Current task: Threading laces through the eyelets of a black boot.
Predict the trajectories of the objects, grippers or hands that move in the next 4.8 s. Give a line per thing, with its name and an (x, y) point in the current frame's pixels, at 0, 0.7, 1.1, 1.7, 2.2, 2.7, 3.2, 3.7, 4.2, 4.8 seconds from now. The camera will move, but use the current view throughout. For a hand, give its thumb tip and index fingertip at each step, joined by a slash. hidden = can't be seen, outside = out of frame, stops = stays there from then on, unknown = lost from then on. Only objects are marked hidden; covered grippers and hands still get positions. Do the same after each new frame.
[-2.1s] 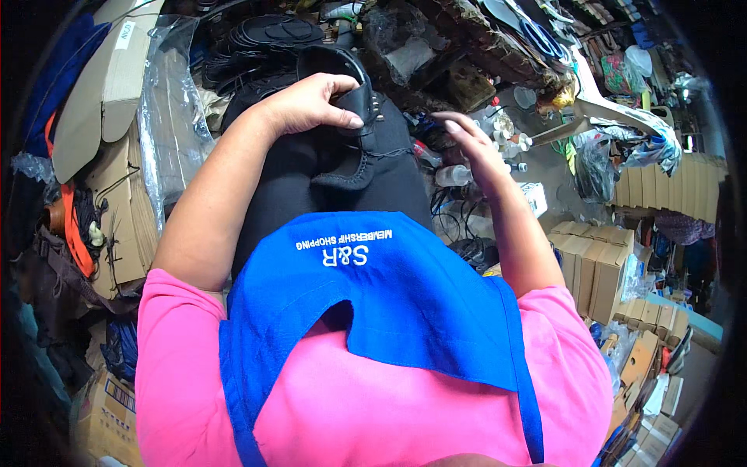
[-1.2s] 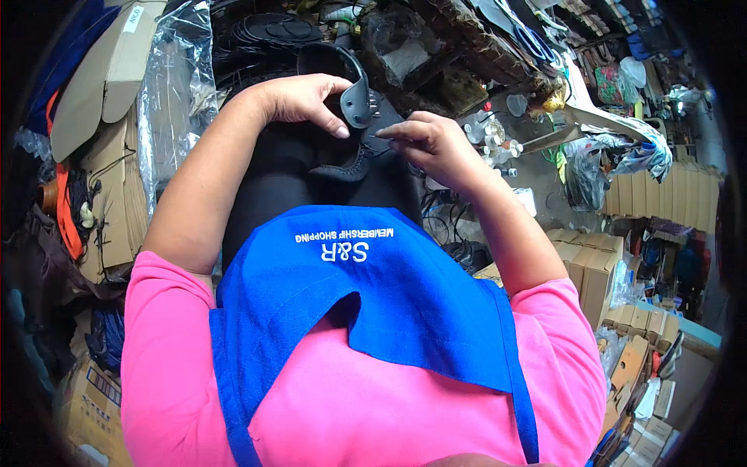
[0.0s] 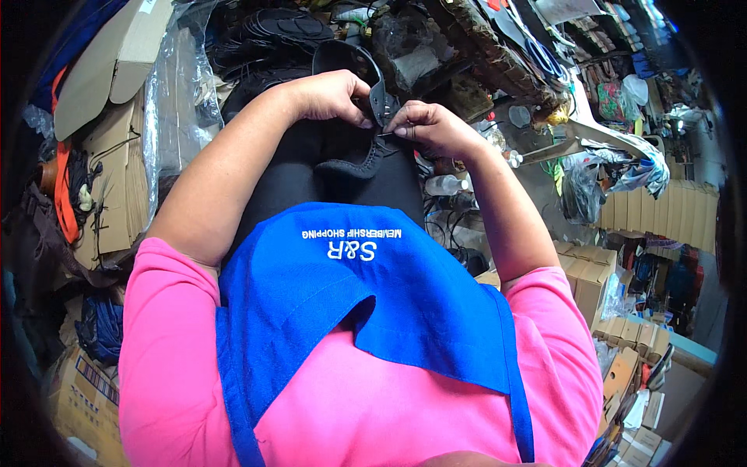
black leather boot upper: (360, 126) (352, 114) (349, 116) (352, 115) (352, 114) (355, 110) stops
thin black lace with needle tips: (388, 135) (350, 129) (329, 133) (349, 137) (365, 137) (368, 136) (369, 131) (364, 138) (371, 130) (382, 127)
left hand: (362, 129)/(377, 119) (304, 109)/(326, 99) (231, 136)/(247, 125) (321, 136)/(329, 130) (330, 135)/(340, 129) (345, 137)/(352, 130) (343, 143)/(339, 129) (351, 147)/(348, 134) (342, 136)/(338, 131) (345, 139)/(345, 132)
right hand: (397, 135)/(389, 133) (395, 155)/(383, 140) (394, 163)/(377, 141) (392, 165)/(375, 141) (407, 142)/(377, 133) (390, 147)/(374, 133) (380, 141)/(370, 123) (375, 138)/(379, 130) (392, 142)/(392, 131) (410, 114)/(406, 99)

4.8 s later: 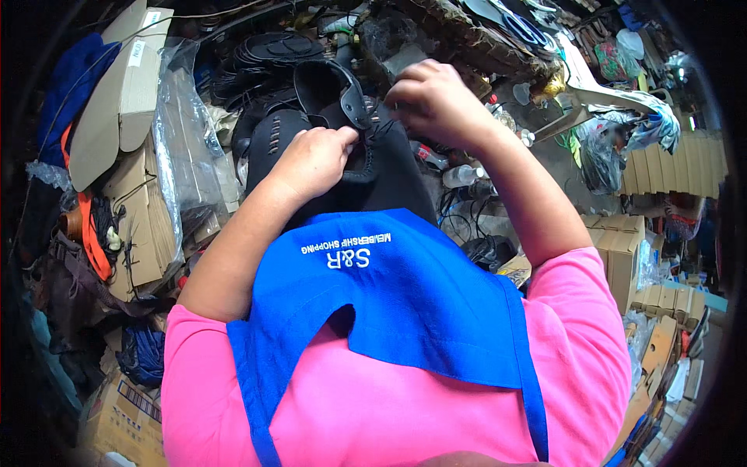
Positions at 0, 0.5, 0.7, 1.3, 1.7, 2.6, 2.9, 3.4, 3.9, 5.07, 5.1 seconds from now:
black leather boot upper: (345, 117) (343, 118) (345, 118) (349, 121) (349, 121) (353, 119) (353, 120) (361, 123) (361, 119) (340, 122) (340, 122)
thin black lace with needle tips: (378, 131) (381, 134) (384, 139) (358, 143) (370, 122) (375, 132) (375, 132) (369, 138) (365, 139) (349, 140) (349, 139)
left hand: (346, 149)/(345, 143) (345, 150)/(345, 144) (346, 150)/(347, 143) (288, 175)/(301, 166) (282, 108)/(295, 119) (360, 135)/(358, 105) (360, 134)/(364, 117) (353, 141)/(363, 128) (344, 148)/(360, 136) (271, 155)/(261, 157) (274, 140)/(265, 139)
right hand: (402, 113)/(395, 99) (412, 140)/(412, 130) (420, 134)/(419, 116) (422, 130)/(411, 125) (418, 57)/(401, 65) (396, 125)/(387, 119) (393, 130)/(385, 124) (390, 142)/(382, 135) (393, 142)/(379, 141) (424, 122)/(417, 127) (413, 125)/(412, 130)

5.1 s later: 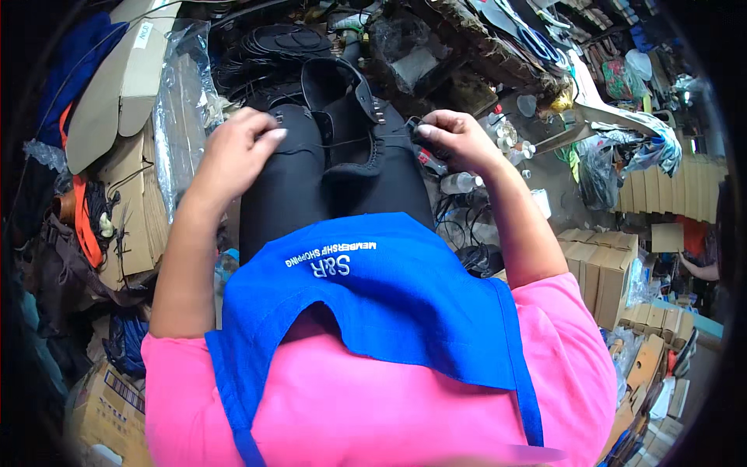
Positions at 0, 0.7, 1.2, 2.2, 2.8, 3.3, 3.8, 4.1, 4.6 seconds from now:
black leather boot upper: (348, 119) (348, 119) (355, 113) (356, 117) (358, 118) (358, 119) (362, 117) stops
thin black lace with needle tips: (355, 139) (355, 140) (377, 132) (383, 137) (387, 141) (387, 141) (387, 133) stops
left hand: (278, 133)/(269, 132) (244, 113)/(242, 108) (368, 129)/(370, 108) (354, 128)/(363, 118) (349, 134)/(359, 122) (346, 136)/(358, 126) (360, 126)/(372, 116) (364, 128)/(375, 119) (366, 128)/(378, 116)
right hand: (420, 130)/(418, 135) (438, 139)/(424, 142) (384, 145)/(393, 140) (411, 145)/(392, 131) (413, 141)/(399, 132) (412, 140)/(401, 131) (407, 135)/(389, 125) (400, 135)/(388, 128) (405, 141)/(393, 127)

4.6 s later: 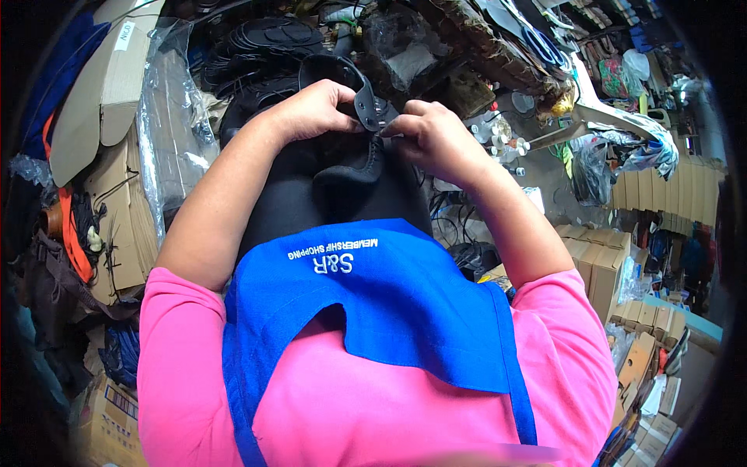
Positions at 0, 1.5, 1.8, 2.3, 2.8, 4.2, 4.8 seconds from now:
black leather boot upper: (362, 124) (346, 122) (347, 120) (348, 120) (348, 120) (353, 118) (356, 119)
thin black lace with needle tips: (385, 140) (349, 135) (364, 137) (367, 136) (367, 136) (364, 139) (374, 141)
left hand: (362, 132)/(374, 118) (322, 146)/(328, 140) (333, 142)/(340, 136) (331, 141)/(337, 133) (330, 140)/(338, 133) (349, 141)/(353, 130) (345, 138)/(344, 129)
right hand: (403, 146)/(390, 132) (394, 150)/(381, 134) (394, 138)/(378, 133) (393, 136)/(378, 133) (392, 137)/(379, 132) (372, 142)/(379, 138) (381, 136)/(387, 135)

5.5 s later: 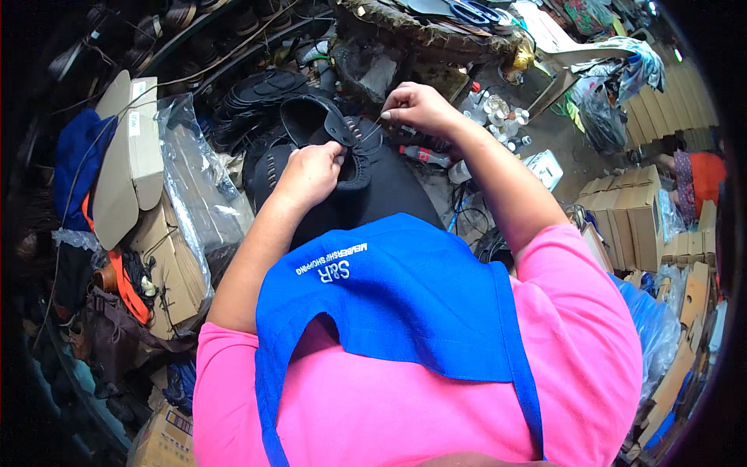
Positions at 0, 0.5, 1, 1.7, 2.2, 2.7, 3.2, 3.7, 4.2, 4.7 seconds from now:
thin black lace with needle tips: (369, 135) (346, 152) (348, 136) (363, 135) (360, 143) (358, 149) (353, 152) (355, 149) (340, 148) (383, 149)
left hand: (340, 160)/(339, 154) (331, 163)/(333, 161) (230, 167)/(234, 168) (327, 154)/(318, 123) (341, 147)/(338, 132) (344, 156)/(349, 142) (343, 160)/(354, 148) (330, 137)/(323, 111) (257, 168)/(241, 171) (351, 122)/(329, 108)
right hand: (386, 119)/(388, 116) (370, 150)/(370, 147) (417, 80)/(410, 83) (379, 129)/(371, 125) (376, 136)/(366, 134) (374, 150)/(367, 145) (377, 146)/(369, 147) (370, 153)/(366, 143) (388, 151)/(402, 148) (417, 132)/(404, 145)

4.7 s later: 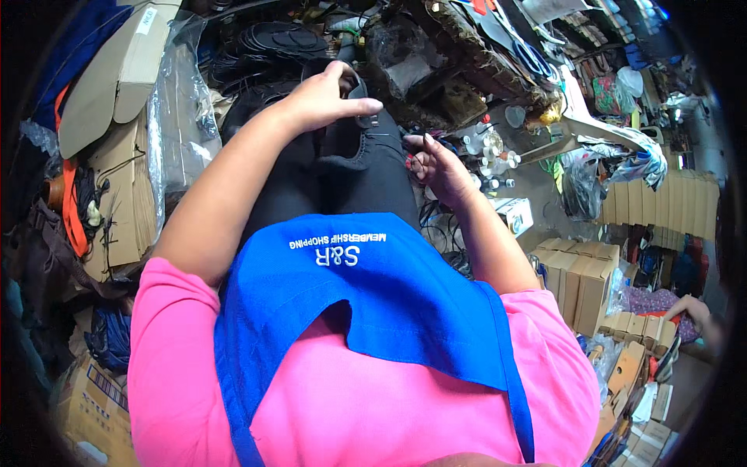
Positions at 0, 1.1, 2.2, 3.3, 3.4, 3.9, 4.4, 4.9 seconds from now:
black leather boot upper: (345, 121) (352, 124) (357, 131) stops
left hand: (370, 105)/(349, 82) (353, 137)/(359, 127) (355, 130)/(366, 122) stops
right hand: (427, 139)/(406, 147) (407, 149)/(392, 134) (399, 134)/(391, 125) (400, 135)/(390, 130) (398, 134)/(389, 129) (399, 131)/(392, 123) (401, 128)/(389, 121) (388, 137)/(383, 134)

